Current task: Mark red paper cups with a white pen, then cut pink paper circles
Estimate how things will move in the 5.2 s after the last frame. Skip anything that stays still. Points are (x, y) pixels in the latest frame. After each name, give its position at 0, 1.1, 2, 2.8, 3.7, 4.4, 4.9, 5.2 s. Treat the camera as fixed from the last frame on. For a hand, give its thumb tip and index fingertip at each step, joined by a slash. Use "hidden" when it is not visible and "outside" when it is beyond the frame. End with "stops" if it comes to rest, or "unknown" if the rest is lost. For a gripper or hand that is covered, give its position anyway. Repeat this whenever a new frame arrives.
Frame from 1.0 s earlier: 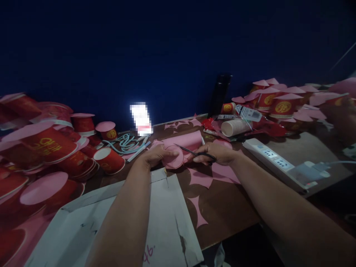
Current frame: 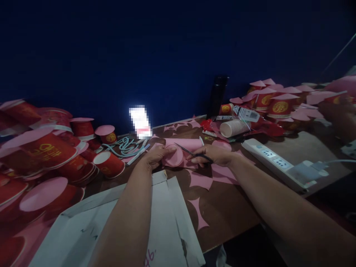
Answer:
right hand: (193, 162)/(187, 159) (193, 163)/(188, 162) (193, 163)/(193, 166) (192, 162)/(189, 163) (192, 165)/(191, 165) stops

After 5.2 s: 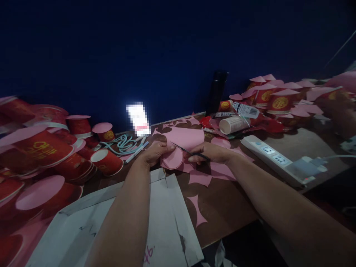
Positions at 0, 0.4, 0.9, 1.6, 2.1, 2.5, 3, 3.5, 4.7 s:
black-handled scissors: (190, 153) (190, 153) (190, 153) (192, 143) stops
pink paper circle: (172, 158) (173, 158) (172, 158) (174, 140) (177, 136) (175, 135) (174, 136) (172, 136) (176, 136)
pink paper sheet with cutouts: (187, 139) (186, 140) (186, 140) (188, 130) (192, 128) (192, 130) (190, 131) (190, 129) (199, 126)
left hand: (176, 149)/(177, 149) (176, 149)/(177, 148) (176, 149)/(177, 148) (179, 138)/(179, 138) (182, 138)/(181, 138) (180, 137)/(179, 137) (179, 137)/(177, 137) (176, 136)/(174, 137) (180, 138)/(178, 136)
right hand: (190, 162)/(190, 163) (190, 162)/(188, 161) (190, 162)/(190, 162) (188, 147)/(186, 148) (188, 144)/(188, 146) (187, 145)/(185, 145) (188, 146)/(185, 146) (187, 148)/(183, 147) (189, 145)/(189, 150)

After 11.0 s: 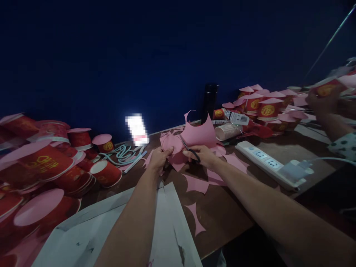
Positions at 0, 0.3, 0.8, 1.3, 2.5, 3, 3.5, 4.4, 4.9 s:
pink paper circle: (172, 144) (172, 144) (173, 144) (172, 145) (172, 144) (163, 140) (168, 141) (171, 143) (171, 143)
pink paper sheet with cutouts: (197, 136) (197, 135) (198, 136) (197, 135) (198, 134) (191, 171) stops
right hand: (184, 153)/(188, 160) (184, 153)/(188, 159) (184, 154)/(188, 158) (184, 154)/(186, 157) (186, 150)/(186, 152) (184, 150)/(183, 149) (183, 153)/(179, 150) stops

